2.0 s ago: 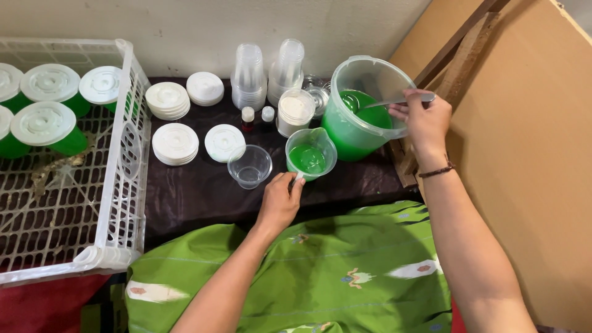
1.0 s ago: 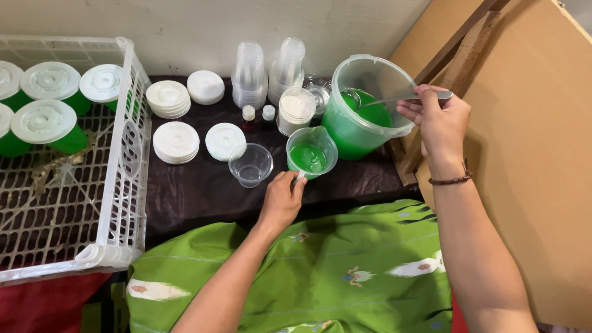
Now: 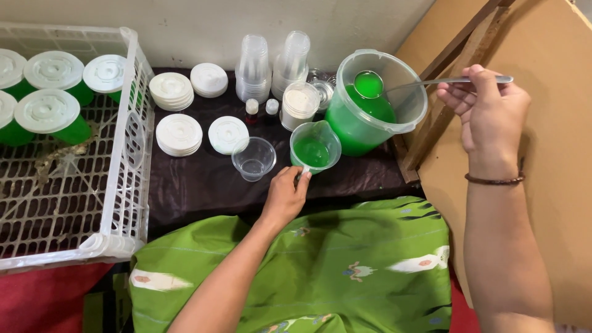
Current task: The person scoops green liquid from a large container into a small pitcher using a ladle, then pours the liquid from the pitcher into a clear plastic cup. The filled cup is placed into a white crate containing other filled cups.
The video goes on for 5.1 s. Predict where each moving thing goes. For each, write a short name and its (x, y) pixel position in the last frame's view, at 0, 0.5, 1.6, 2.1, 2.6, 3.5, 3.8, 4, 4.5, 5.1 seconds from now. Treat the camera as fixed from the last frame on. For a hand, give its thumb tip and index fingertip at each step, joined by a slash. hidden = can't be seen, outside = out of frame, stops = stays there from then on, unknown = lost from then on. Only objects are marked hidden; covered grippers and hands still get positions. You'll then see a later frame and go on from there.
metal ladle: (421, 83) (393, 110) (353, 143) (352, 144) (351, 145) (353, 144) (354, 144) (355, 145) (350, 151) (418, 91)
left hand: (308, 173)/(307, 176) (307, 173)/(307, 176) (306, 174)/(304, 173) (307, 174)/(305, 172) (307, 174)/(305, 172) (307, 174)/(304, 172) (307, 175)/(304, 172) (307, 175)/(303, 172) (298, 170)/(297, 165) (266, 146)/(245, 133)
right hand: (473, 68)/(466, 77) (441, 94)/(433, 104) (387, 136)/(384, 136) (382, 139)/(378, 136) (382, 141)/(377, 137) (383, 142)/(380, 139) (382, 144)/(378, 143) (380, 146)/(377, 142) (364, 158)/(362, 155) (470, 86)/(463, 91)

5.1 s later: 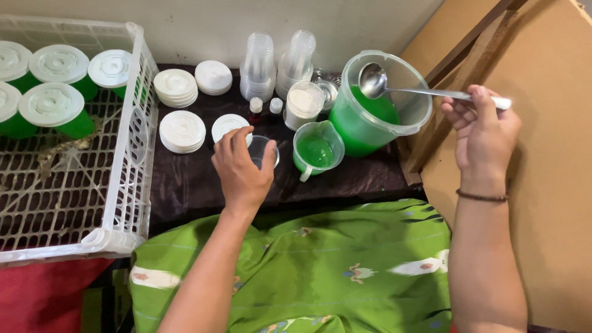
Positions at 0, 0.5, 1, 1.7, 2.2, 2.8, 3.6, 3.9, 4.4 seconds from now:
metal ladle: (426, 92) (398, 94) (392, 97) (396, 97) stops
clear plastic cup: (260, 154) (260, 155) (260, 157) (262, 155) (263, 154) (255, 148) (260, 152) (258, 148) (255, 143)
left hand: (272, 143)/(252, 130) (286, 154)/(242, 133) (285, 166)/(243, 136) (282, 169)/(245, 136) (284, 168)/(247, 136) (273, 158)/(235, 129) (280, 171)/(238, 134) (271, 163)/(235, 130) (267, 158)/(232, 126)
right hand: (478, 87)/(470, 93) (418, 80)/(415, 83) (400, 85)/(406, 84) (416, 82)/(422, 77) (372, 97)/(369, 99) (297, 179)/(312, 197) (338, 180)/(341, 181) (345, 170)/(339, 164) (343, 160)/(338, 160)

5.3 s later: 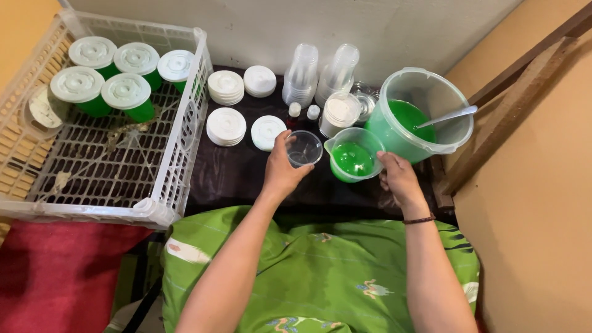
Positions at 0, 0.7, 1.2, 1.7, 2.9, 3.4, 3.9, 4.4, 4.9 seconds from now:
left hand: (313, 167)/(290, 131) (313, 170)/(294, 134) (314, 174)/(296, 137) stops
right hand: (381, 156)/(377, 164) (379, 152)/(377, 164) (381, 150)/(383, 164) (382, 148)/(386, 164) (381, 143)/(388, 159) stops

